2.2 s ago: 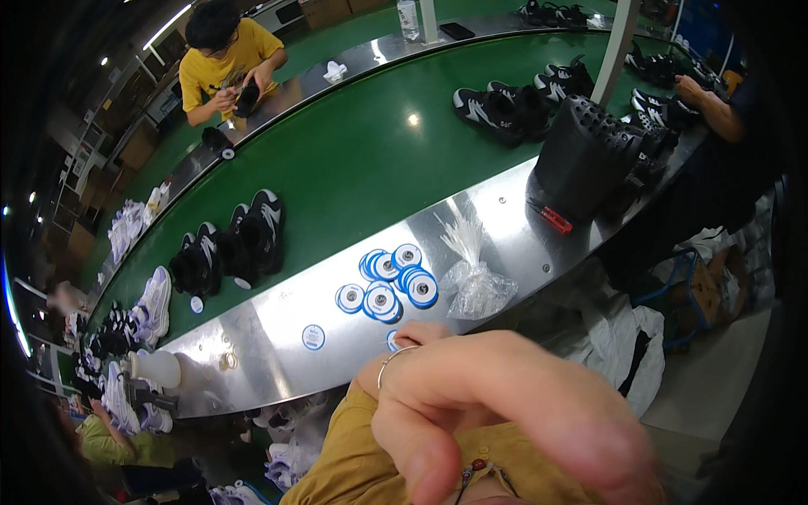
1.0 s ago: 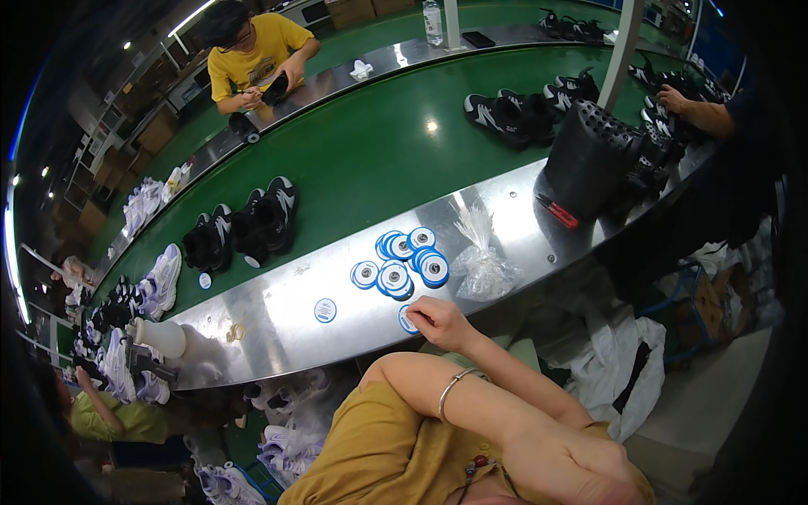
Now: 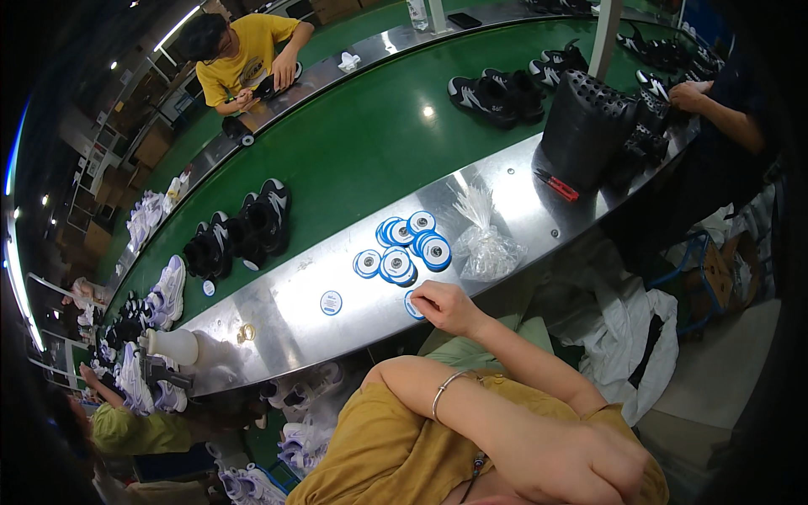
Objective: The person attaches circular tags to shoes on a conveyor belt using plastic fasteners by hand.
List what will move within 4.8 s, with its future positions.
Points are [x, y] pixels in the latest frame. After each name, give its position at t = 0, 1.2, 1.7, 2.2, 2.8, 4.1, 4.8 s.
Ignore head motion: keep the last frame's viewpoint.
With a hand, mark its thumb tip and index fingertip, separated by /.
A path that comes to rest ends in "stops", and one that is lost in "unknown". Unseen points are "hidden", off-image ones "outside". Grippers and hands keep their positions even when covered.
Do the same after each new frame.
round blue and white tag: [414, 304] [415, 302] [421, 301] [424, 301] [427, 304] [512, 163] [503, 139]
thin clear plastic fastener: hidden hidden hidden hidden hidden [507, 140] [493, 125]
left hand: outside outside outside outside outside [457, 154]/[459, 157] [466, 128]/[473, 118]
right hand: [418, 302]/[416, 300] [417, 302]/[417, 301] [421, 301]/[422, 299] [425, 301]/[426, 300] [430, 303]/[430, 301] [512, 151]/[511, 155] [504, 125]/[501, 126]

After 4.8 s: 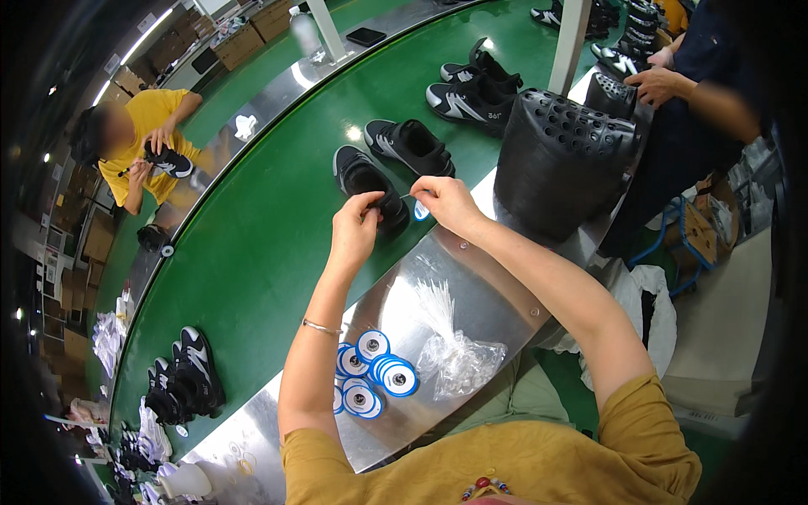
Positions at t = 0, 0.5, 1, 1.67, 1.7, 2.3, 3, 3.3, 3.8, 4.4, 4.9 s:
round blue and white tag: [422, 210] [398, 232] [390, 233] [384, 236] [385, 235] [378, 240] [372, 246] [370, 247] [355, 330] stops
black and white sneaker: [369, 186] [340, 215] stops
thin clear plastic fastener: [405, 196] [385, 209] [390, 196] [385, 207] [386, 207] [370, 214] [368, 220] [367, 223] hidden hidden hidden
left hand: [373, 209]/[379, 192] [377, 211]/[379, 216] [385, 207]/[387, 202] [382, 210]/[384, 215] [382, 210]/[384, 215] [366, 219]/[367, 202] [367, 224]/[360, 197] [367, 226]/[355, 197] [350, 234]/[352, 232] [423, 315]/[422, 301] [470, 322]/[464, 295]
right hand: [419, 193]/[416, 193] [397, 208]/[393, 204] [399, 198]/[393, 191] [390, 197]/[389, 179] [389, 198]/[388, 179] [377, 210]/[373, 185] [372, 216]/[365, 192] [371, 221]/[362, 195] [433, 224]/[427, 207] [416, 270]/[414, 265] [407, 257]/[408, 252]

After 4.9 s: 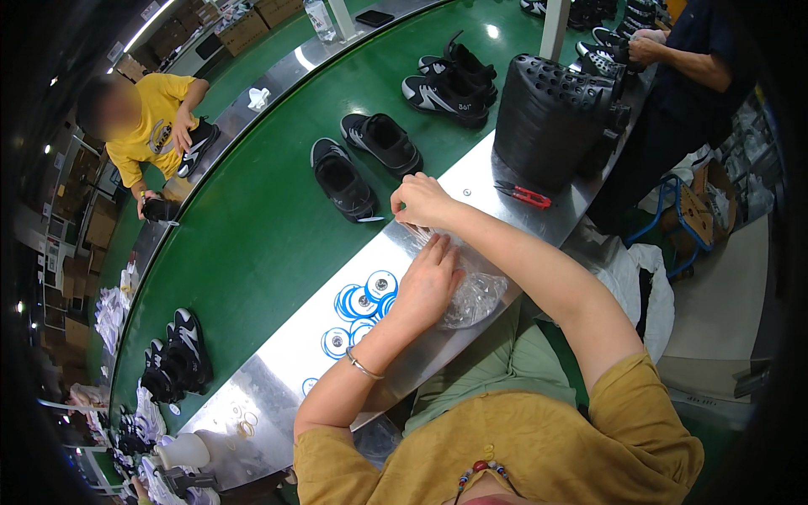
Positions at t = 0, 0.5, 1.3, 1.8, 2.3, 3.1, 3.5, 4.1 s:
round blue and white tag: hidden [383, 282] [385, 276] [376, 264] [384, 249] [403, 243] [398, 236] hidden
thin clear plastic fastener: [405, 221] [417, 190] [428, 211] [421, 233] [392, 238] [394, 231] [394, 227] [393, 165]
left hand: [460, 273]/[453, 247] [464, 270]/[461, 247] [387, 281]/[376, 265] [380, 262]/[374, 262] [390, 246]/[383, 252] [395, 237]/[391, 234] [389, 224]/[386, 229] [373, 182]/[375, 180]
right hand: [401, 217]/[402, 213] [412, 154]/[410, 154] [431, 203]/[430, 206] [419, 236]/[422, 234] [396, 239]/[401, 237] [403, 229]/[403, 230] [400, 226]/[403, 227] [407, 161]/[407, 162]

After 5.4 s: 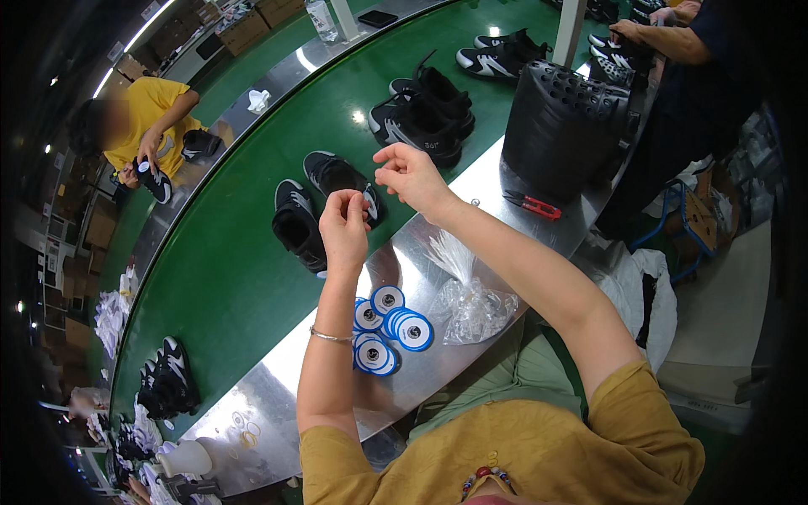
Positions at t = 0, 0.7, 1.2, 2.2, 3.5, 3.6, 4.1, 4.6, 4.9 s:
round blue and white tag: [371, 202] [373, 209] [366, 214] [371, 216] [351, 253] stops
round blue and white tag: [389, 299] [389, 299] [389, 299] [389, 299] [389, 299] [389, 299] [389, 299] [405, 288] [399, 277]
thin clear plastic fastener: [371, 187] [358, 194] [353, 205] [357, 207] hidden hidden hidden hidden hidden
thin clear plastic fastener: hidden hidden hidden hidden [446, 225] [445, 222] [458, 201] [440, 220] [431, 238]
left hand: [358, 194]/[363, 197] [350, 198]/[354, 194] [350, 210]/[343, 185] [357, 213]/[348, 189] [483, 284]/[481, 265] [485, 284]/[483, 267] [470, 285]/[470, 267] [399, 285]/[386, 277] [397, 277]/[383, 280]
right hand: [375, 175]/[374, 165] [365, 188]/[363, 168] [361, 202]/[354, 181] [367, 200]/[361, 183] [443, 216]/[444, 219] [439, 210]/[443, 213] [463, 153]/[462, 159] [445, 230]/[446, 227] [434, 247]/[437, 247]

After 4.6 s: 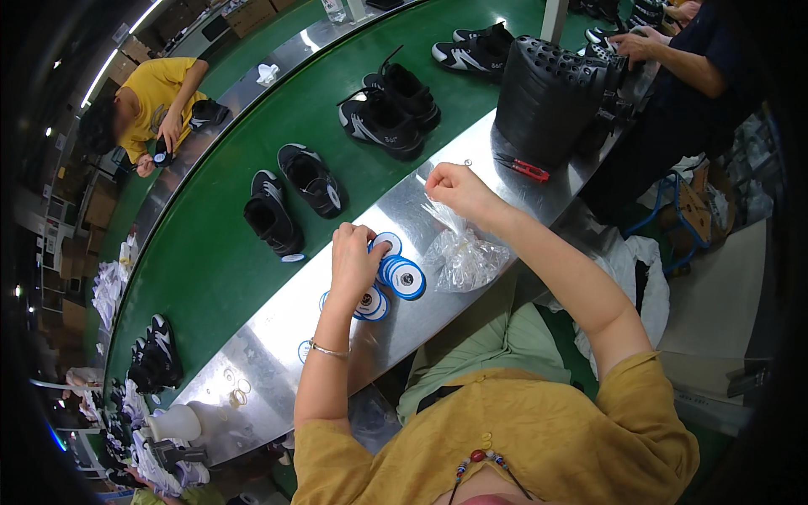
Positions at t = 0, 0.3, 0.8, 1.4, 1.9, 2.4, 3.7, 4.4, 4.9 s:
round blue and white tag: [386, 245] [381, 234] [382, 228] [393, 217] [400, 202] hidden hidden [383, 164] [376, 173]
thin clear plastic fastener: [423, 184] [413, 200] [392, 216] [388, 202] [395, 187] [405, 141] [381, 149] [371, 152] [361, 162]
left hand: [383, 246]/[370, 238] [380, 238]/[368, 241] [380, 227]/[376, 227] [385, 205]/[386, 209] [395, 185]/[394, 191] [384, 158]/[384, 154] [380, 153]/[383, 156] [364, 156]/[368, 154] [362, 166]/[361, 150]
right hand: [427, 194]/[428, 192] [416, 209]/[419, 210] [396, 220]/[400, 220] [397, 203]/[399, 204] [400, 188]/[403, 191] [420, 137]/[420, 139] [384, 141]/[382, 141] [376, 146]/[377, 147] [365, 158]/[366, 161]

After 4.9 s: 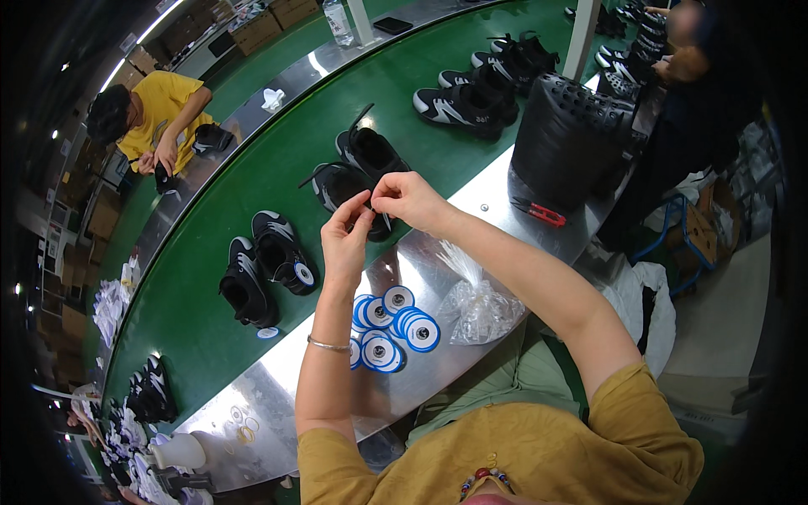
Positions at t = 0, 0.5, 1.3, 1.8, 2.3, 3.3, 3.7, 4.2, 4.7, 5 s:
round blue and white tag: [386, 221] [374, 233] hidden hidden hidden hidden hidden [306, 287] stops
black and white sneaker with strap: [345, 189] [345, 189] [327, 199] [347, 216] [370, 244] [352, 265] [317, 254] [281, 257] stops
black and white sneaker with strap: [372, 155] [372, 155] [372, 155] [372, 155] [372, 155] [372, 155] [372, 155] [335, 189] [353, 216] [382, 229]
left hand: [371, 212]/[369, 193] [370, 222]/[364, 200] [346, 217]/[318, 214] [368, 249]/[327, 225] [404, 276]/[357, 251] [391, 290]/[353, 280] [329, 275]/[309, 271] [276, 250]/[268, 253] [343, 235]/[322, 220] [378, 244]/[373, 228]
right hand: [374, 202]/[375, 205] [372, 218]/[368, 211] [364, 244]/[362, 230] [383, 254]/[367, 237] [429, 236]/[415, 219] [415, 261]/[387, 260] [403, 240]/[375, 230] [367, 204]/[352, 187] [400, 280]/[390, 263] [419, 300]/[412, 284]

